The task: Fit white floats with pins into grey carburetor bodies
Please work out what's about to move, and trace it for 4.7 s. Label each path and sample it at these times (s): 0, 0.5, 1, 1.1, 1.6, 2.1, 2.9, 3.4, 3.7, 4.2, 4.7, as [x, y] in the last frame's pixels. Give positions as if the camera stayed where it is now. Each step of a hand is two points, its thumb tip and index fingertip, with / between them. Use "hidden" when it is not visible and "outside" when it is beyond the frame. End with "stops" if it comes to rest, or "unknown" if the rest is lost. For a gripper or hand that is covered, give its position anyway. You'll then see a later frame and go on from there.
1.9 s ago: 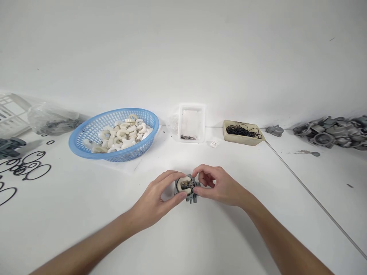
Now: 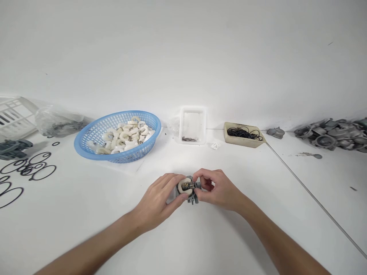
right hand: [197, 191]/[195, 188] [198, 196]/[194, 187] [198, 194]/[194, 186] [197, 195]/[194, 186] [197, 192]/[194, 185] [198, 193]/[194, 186] [198, 191]/[194, 186] [194, 180]/[195, 185] stops

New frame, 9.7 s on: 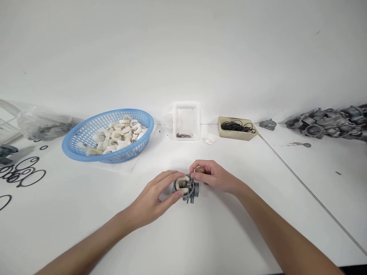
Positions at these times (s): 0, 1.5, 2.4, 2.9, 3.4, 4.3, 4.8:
left hand: [182, 191]/[188, 177] [181, 191]/[187, 178] [182, 191]/[183, 180] [181, 191]/[181, 181] stops
right hand: [191, 174]/[192, 179] [189, 175]/[193, 180] [189, 176]/[192, 181] [190, 176]/[189, 180] [193, 190]/[190, 182] stops

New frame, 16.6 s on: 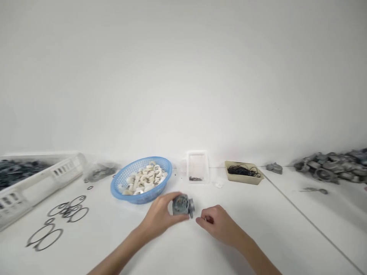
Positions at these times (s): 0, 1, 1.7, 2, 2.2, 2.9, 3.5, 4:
dark grey carburetor body: [183, 206] [193, 237] [195, 238] [196, 238] [196, 237] [197, 239] [195, 237] [190, 229]
left hand: [188, 213]/[183, 193] [198, 256]/[197, 222] [199, 259]/[197, 223] [202, 261]/[196, 228] [203, 262]/[196, 228] [204, 261]/[195, 228] [199, 258]/[198, 220] [191, 231]/[188, 204]
right hand: [200, 216]/[213, 224] [201, 201]/[198, 217] [193, 195]/[199, 200] [177, 173]/[181, 170] [162, 172]/[166, 170] [159, 182]/[163, 179] [194, 203]/[198, 212] [196, 220]/[192, 219]

